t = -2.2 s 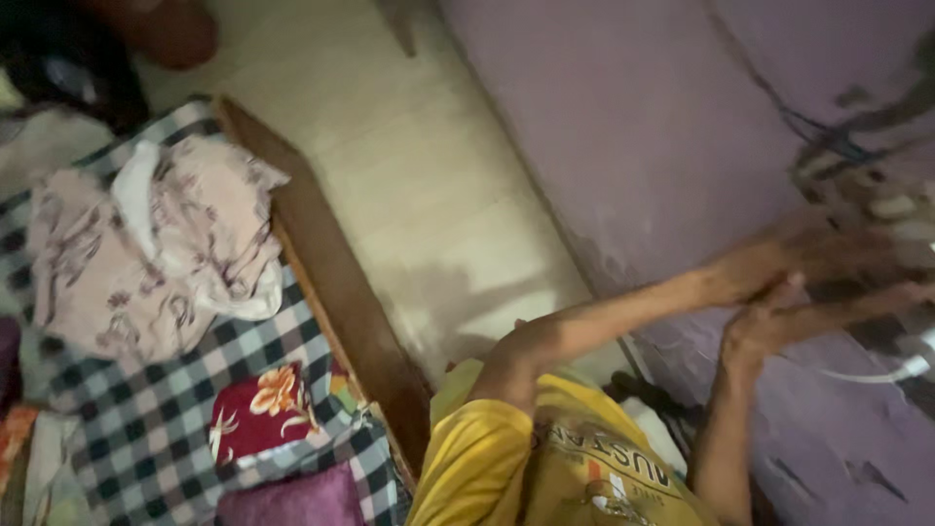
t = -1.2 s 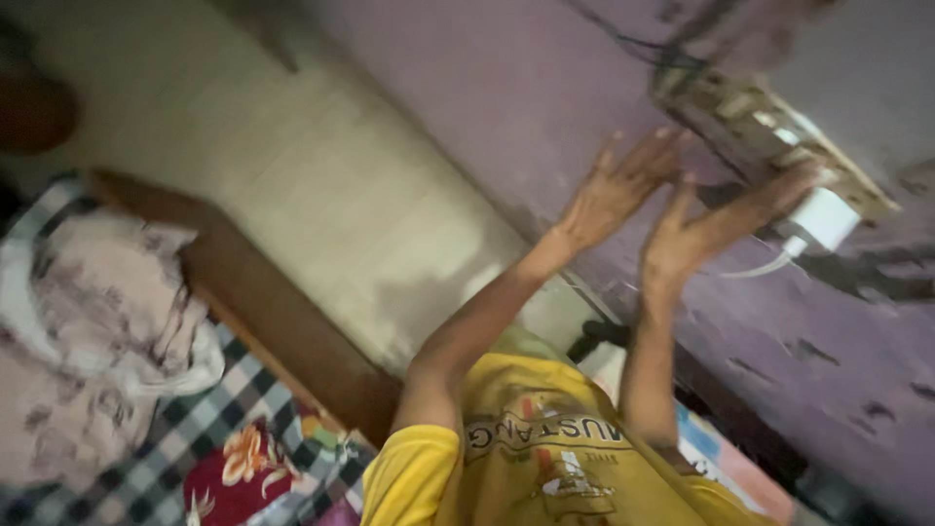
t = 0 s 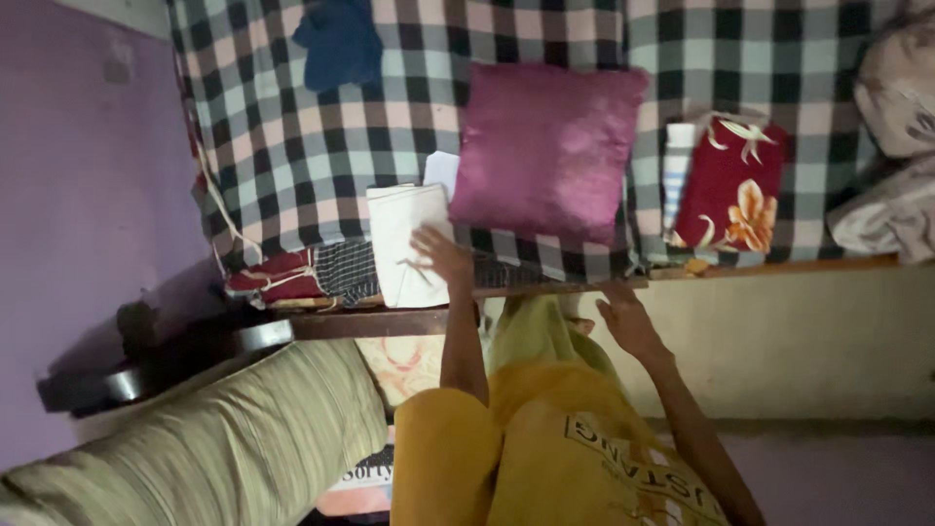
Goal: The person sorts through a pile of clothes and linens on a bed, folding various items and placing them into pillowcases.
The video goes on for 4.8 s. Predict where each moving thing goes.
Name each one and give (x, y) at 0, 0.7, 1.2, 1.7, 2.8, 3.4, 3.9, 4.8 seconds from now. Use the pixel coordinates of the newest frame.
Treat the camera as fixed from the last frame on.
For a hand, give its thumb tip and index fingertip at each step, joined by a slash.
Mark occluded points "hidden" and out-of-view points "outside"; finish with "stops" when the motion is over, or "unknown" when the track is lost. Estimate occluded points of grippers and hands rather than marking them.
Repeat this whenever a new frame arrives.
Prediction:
folded white cloth: (408, 245) (574, 175) (827, 185) (837, 238) (701, 181) (876, 238) outside outside
folded red floral cloth: (733, 186) (733, 186) (733, 186) (733, 186) hidden (896, 181) outside hidden
folded blue-striped white cloth: (676, 175) (676, 175) (676, 175) (676, 175) (676, 175) outside outside hidden
left hand: (468, 247)/(423, 229) (513, 225)/(525, 185) (773, 231)/(763, 207) (778, 274)/(767, 212) (673, 194)/(644, 183) (913, 223)/(894, 177) outside unknown
right hand: (602, 303)/(600, 284) (697, 187)/(644, 174) (870, 234)/(856, 214) (881, 262)/(866, 244) (729, 214)/(746, 171) outside/(914, 205) outside outside

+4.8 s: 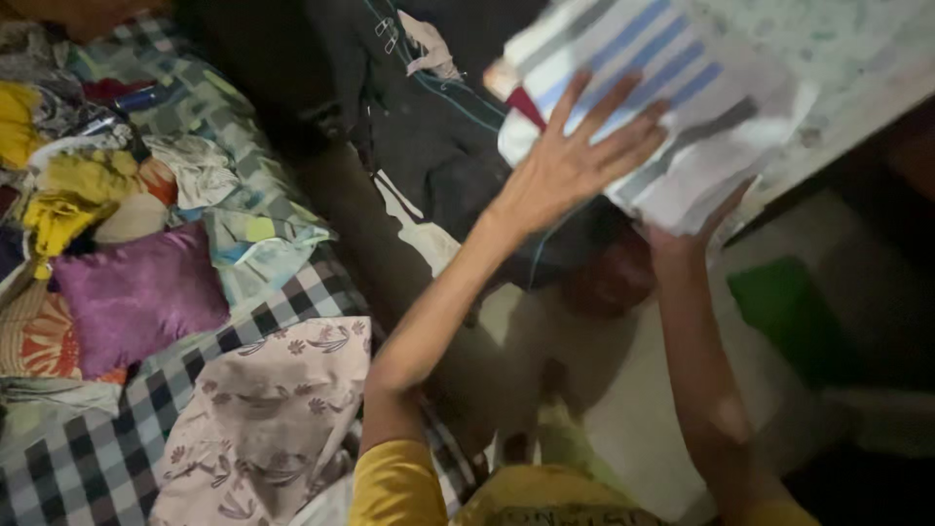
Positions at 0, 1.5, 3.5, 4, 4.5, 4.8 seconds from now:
dark blue bottle: (140, 99) hidden outside hidden hidden hidden
blue bottle with yellow cap: (93, 127) (93, 127) (93, 127) (93, 127) (83, 135) (56, 119)
left hand: (604, 150)/(654, 119) (213, 324)/(195, 313) (196, 145)/(181, 148) (159, 102)/(145, 104) (142, 152)/(143, 164) (136, 132)/(133, 155)
right hand: (669, 173)/(660, 155) (246, 276)/(241, 279) (87, 41)/(83, 6) unknown

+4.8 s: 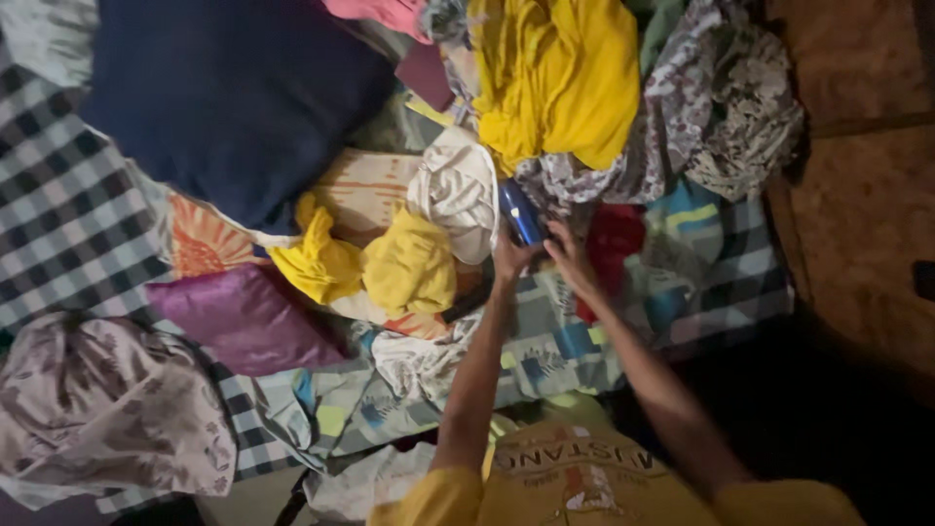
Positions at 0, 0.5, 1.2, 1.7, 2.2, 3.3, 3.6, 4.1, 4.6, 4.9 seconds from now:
blue bottle with yellow cap: (520, 213) outside hidden hidden hidden hidden hidden hidden hidden hidden
maroon book: (425, 76) (425, 76) (425, 76) (437, 73) (437, 147) hidden hidden hidden hidden outside
yellow notebook: (432, 113) (432, 113) (432, 113) (432, 113) (432, 113) (432, 113) (432, 113) (435, 147) outside outside
left hand: (546, 243)/(517, 226) (609, 262)/(623, 216) (456, 161)/(429, 137) (453, 74)/(414, 51) (423, 183)/(417, 192) (427, 151)/(417, 145) (443, 119)/(412, 116) (414, 188)/(398, 173) (544, 251)/(544, 216) (521, 260)/(519, 238)
right hand: (548, 241)/(548, 221) outside (582, 181)/(603, 147) (516, 216)/(509, 182) (514, 188)/(511, 177) (894, 250)/(910, 218) (605, 236)/(611, 213) (570, 207)/(569, 181) outside outside

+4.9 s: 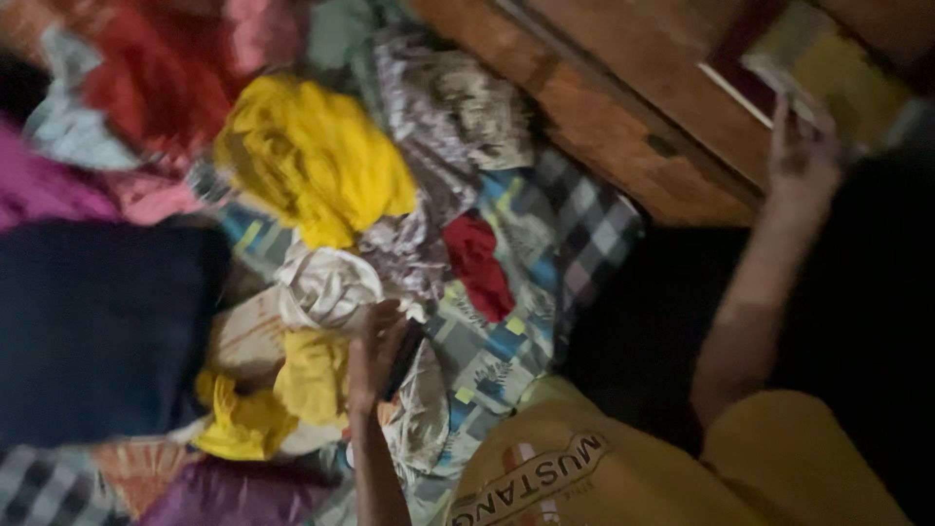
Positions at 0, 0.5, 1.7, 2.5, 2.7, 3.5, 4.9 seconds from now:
pale yellow cloth: (314, 376) (315, 378) (400, 317) (405, 302) stops
bright yellow garment with football patch: (241, 421) (241, 421) (258, 377) (311, 444) (324, 419) stops
black remote control: (403, 359) (403, 359) hidden (425, 395) (407, 442) outside (684, 51)
left hand: (399, 322)/(390, 305) (373, 374)/(353, 368) (264, 386)/(249, 378) (318, 462)/(286, 448) (393, 421)/(378, 394) (474, 280)/(464, 248) (489, 267)/(484, 239)
right hand: (837, 109)/(815, 87) (500, 238)/(489, 241) (450, 310)/(460, 294) (437, 412)/(437, 377) (410, 457)/(392, 419) outside (726, 80)/(750, 37)

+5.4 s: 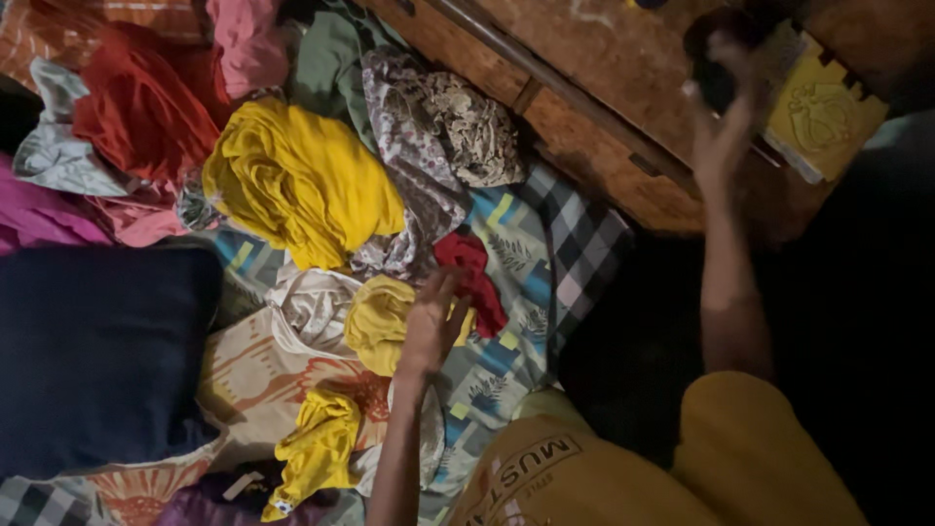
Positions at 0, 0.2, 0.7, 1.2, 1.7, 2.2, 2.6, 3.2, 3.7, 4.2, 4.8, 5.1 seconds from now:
bright yellow garment with football patch: (317, 447) (317, 447) (317, 447) (312, 457) (296, 470) (359, 454) (345, 472) stops
black remote control: (713, 66) (711, 4) hidden hidden hidden hidden hidden hidden hidden hidden hidden hidden
purple satin cushion: (219, 508) (219, 508) (219, 508) (219, 508) (227, 496) outside outside outside outside outside outside outside
white pillowcase: (311, 310) (311, 310) (311, 310) (311, 310) (311, 310) (311, 310) (320, 291) outside outside outside outside outside
left hand: (468, 298)/(462, 274) (473, 295)/(468, 270) (456, 302)/(452, 268) (342, 419)/(314, 415) (279, 506)/(283, 502) outside outside outside outside outside outside outside
right hand: (683, 96)/(707, 63) (745, 7)/outside unknown

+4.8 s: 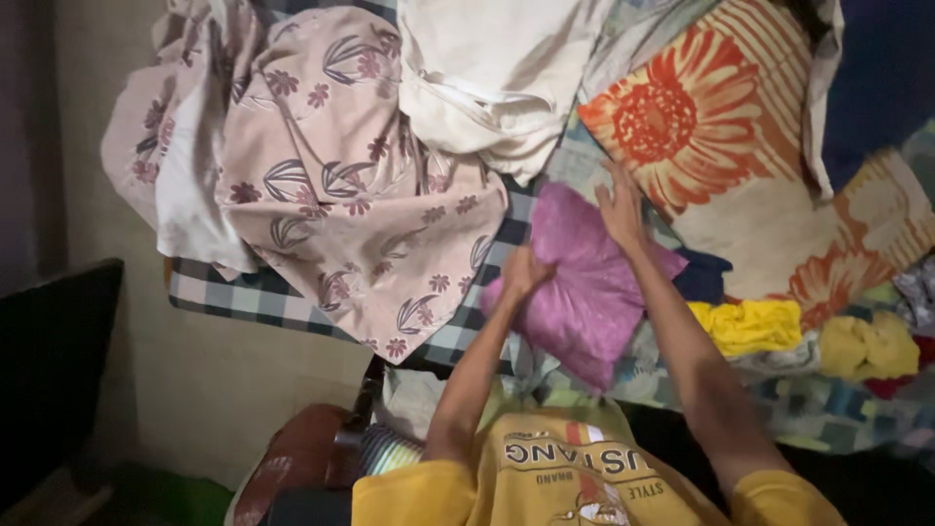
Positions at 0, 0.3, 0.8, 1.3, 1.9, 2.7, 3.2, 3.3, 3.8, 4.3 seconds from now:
purple satin cushion: (581, 283) (482, 261) (514, 254) (532, 288) (513, 285) (525, 263) (552, 290) (557, 294) (537, 307) (540, 324)
white pillowcase: (494, 80) (495, 69) (512, 52) (595, 183) (592, 222) (619, 236) (624, 239) (630, 237) (632, 261) (567, 247)
left hand: (555, 264)/(532, 246) (413, 277)/(404, 255) (462, 208)/(467, 178) (483, 249)/(481, 216) (580, 308)/(591, 272) (646, 266)/(650, 232) (542, 280)/(503, 241) (541, 277)/(501, 245) (593, 308)/(600, 293) (504, 253)/(495, 237)
right hand: (601, 183)/(605, 160) (548, 125)/(554, 95) (599, 114)/(594, 105) (637, 275)/(641, 271) (628, 291)/(640, 291) (594, 323)/(601, 314) (559, 272)/(563, 236) (561, 240)/(555, 208) (558, 306)/(553, 301) (580, 305)/(618, 283)

